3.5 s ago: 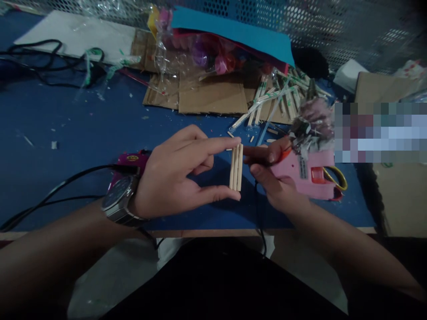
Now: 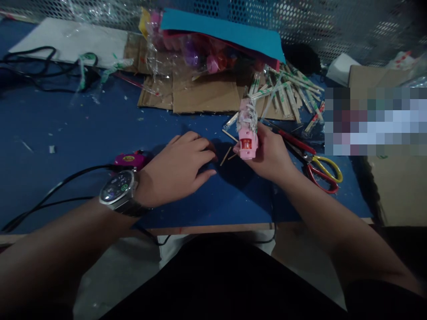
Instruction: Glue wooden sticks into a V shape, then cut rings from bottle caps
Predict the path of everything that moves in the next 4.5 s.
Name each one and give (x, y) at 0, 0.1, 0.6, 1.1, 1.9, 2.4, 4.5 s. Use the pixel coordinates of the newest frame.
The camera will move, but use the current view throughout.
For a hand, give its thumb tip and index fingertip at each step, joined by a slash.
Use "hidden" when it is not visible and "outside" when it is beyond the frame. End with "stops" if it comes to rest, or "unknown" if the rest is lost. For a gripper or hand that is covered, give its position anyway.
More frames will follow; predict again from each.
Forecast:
pink hot glue gun: (248, 132) (248, 130) (256, 126) (283, 118) (296, 116) (299, 115) (293, 116)
left hand: (214, 171)/(214, 162) (215, 172)/(214, 164) (215, 168)/(214, 160) (209, 164)/(230, 150) (214, 161)/(225, 158) (211, 153)/(238, 133) unknown
right hand: (234, 153)/(245, 140) (234, 152)/(247, 141) (232, 152)/(246, 141) (241, 142)/(255, 140) (248, 140)/(265, 141) (248, 136)/(271, 137) (249, 139)/(268, 138)

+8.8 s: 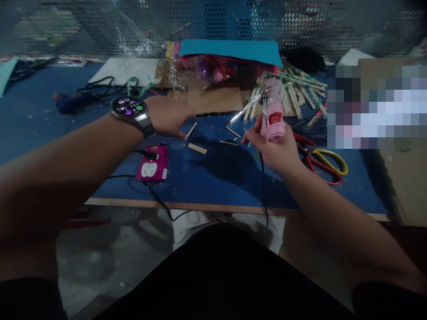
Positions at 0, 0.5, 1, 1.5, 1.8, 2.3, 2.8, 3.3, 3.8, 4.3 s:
pink hot glue gun: (273, 113) (274, 114) (286, 115) (271, 127) (269, 130) (265, 137) (259, 140) (257, 141) (258, 142) (254, 139)
short wooden stick: (191, 130) (190, 125) (238, 137) (213, 127) (214, 127) (208, 121) (209, 123) stops
left hand: (187, 136)/(193, 122) (185, 132)/(191, 118) (238, 156)/(238, 126) (218, 144)/(213, 115) (220, 146)/(214, 109) (217, 141)/(213, 110) (218, 144)/(212, 106) stops
right hand: (240, 130)/(256, 130) (243, 131)/(257, 130) (263, 130)/(261, 140) (257, 147)/(252, 138) (257, 148)/(252, 144) (251, 153)/(247, 149) (242, 163)/(238, 147) (241, 163)/(234, 149) (241, 163)/(235, 152) (239, 160)/(231, 147)

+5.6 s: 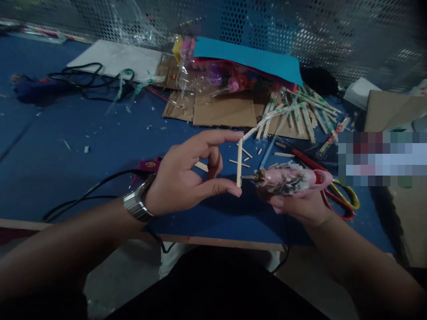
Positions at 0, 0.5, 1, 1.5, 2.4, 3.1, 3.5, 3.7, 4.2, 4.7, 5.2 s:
pink hot glue gun: (291, 180) (292, 179) (293, 178) (293, 177) (294, 176) (294, 174) (294, 173) (294, 172) stops
short wooden stick: (240, 163) (240, 164) (242, 166) (242, 168) (243, 171) (244, 173) (244, 174) (243, 175) (244, 177) stops
left hand: (244, 192)/(246, 135) (245, 194)/(249, 137) (246, 196)/(249, 137) (248, 201)/(252, 140) (247, 207)/(253, 144) (247, 208)/(254, 145) (246, 209)/(254, 145) (247, 211)/(255, 145) (247, 213)/(255, 148) (249, 214)/(259, 150) (250, 216)/(260, 151)
right hand: (268, 201)/(259, 188) (267, 202)/(260, 182) (269, 202)/(257, 178) (269, 199)/(258, 177) (270, 196)/(259, 177) (270, 195)/(261, 176) (271, 194)/(261, 177) (270, 192)/(260, 176) (272, 193)/(262, 175) (273, 191)/(266, 183) (275, 189)/(261, 172)

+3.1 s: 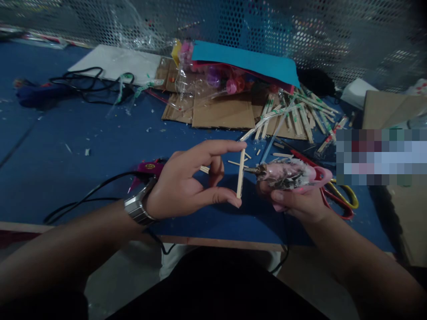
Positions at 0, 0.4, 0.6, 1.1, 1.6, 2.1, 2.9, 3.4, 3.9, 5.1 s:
left hand: (245, 208)/(250, 145) (244, 209)/(251, 146) (245, 210)/(251, 146) (245, 213)/(251, 148) (247, 213)/(256, 150) (248, 216)/(256, 152) (248, 218)/(255, 153) (247, 219)/(258, 154) (247, 218)/(257, 154) (244, 207)/(249, 143)
right hand: (268, 195)/(259, 176) (269, 194)/(259, 178) (268, 192)/(258, 176) (270, 193)/(260, 175) (271, 191)/(264, 183) (272, 189)/(259, 173) (272, 187)/(262, 172) (272, 187)/(263, 171) (272, 187)/(263, 174) (268, 200)/(259, 177)

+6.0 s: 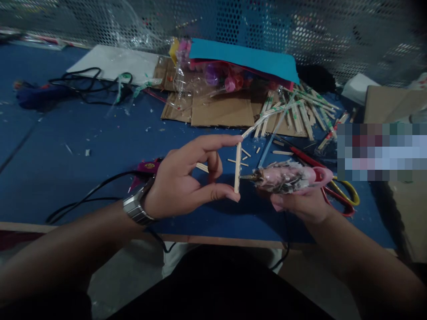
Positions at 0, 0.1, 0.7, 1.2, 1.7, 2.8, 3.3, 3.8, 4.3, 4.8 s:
pink hot glue gun: (290, 178) (289, 179) (289, 178) (290, 163) (261, 153) (249, 151) (246, 154) (249, 155) (269, 154) (289, 160)
short wooden stick: (238, 167) (239, 168) (237, 167) (230, 152) (223, 141) (218, 114) (215, 126) (210, 126) (250, 173) (237, 158)
short wooden stick: (238, 162) (238, 162) (238, 162) (238, 162) (238, 162) (244, 173) (242, 172) (245, 173) (278, 193) (290, 187)
left hand: (243, 200)/(245, 139) (244, 199)/(245, 140) (241, 199)/(245, 137) (239, 185)/(235, 121) (236, 175)/(226, 117) (224, 141)/(218, 94) (221, 151)/(216, 106) (218, 151)/(211, 107) (256, 202)/(261, 153) (236, 180)/(243, 143)
right hand: (267, 199)/(258, 185) (266, 199)/(256, 184) (267, 199)/(255, 180) (276, 176)/(266, 175) (248, 168)/(256, 161) (249, 166)/(251, 159) (248, 169)/(249, 161) (247, 172)/(252, 163) (248, 177)/(255, 173) (242, 178)/(250, 158)

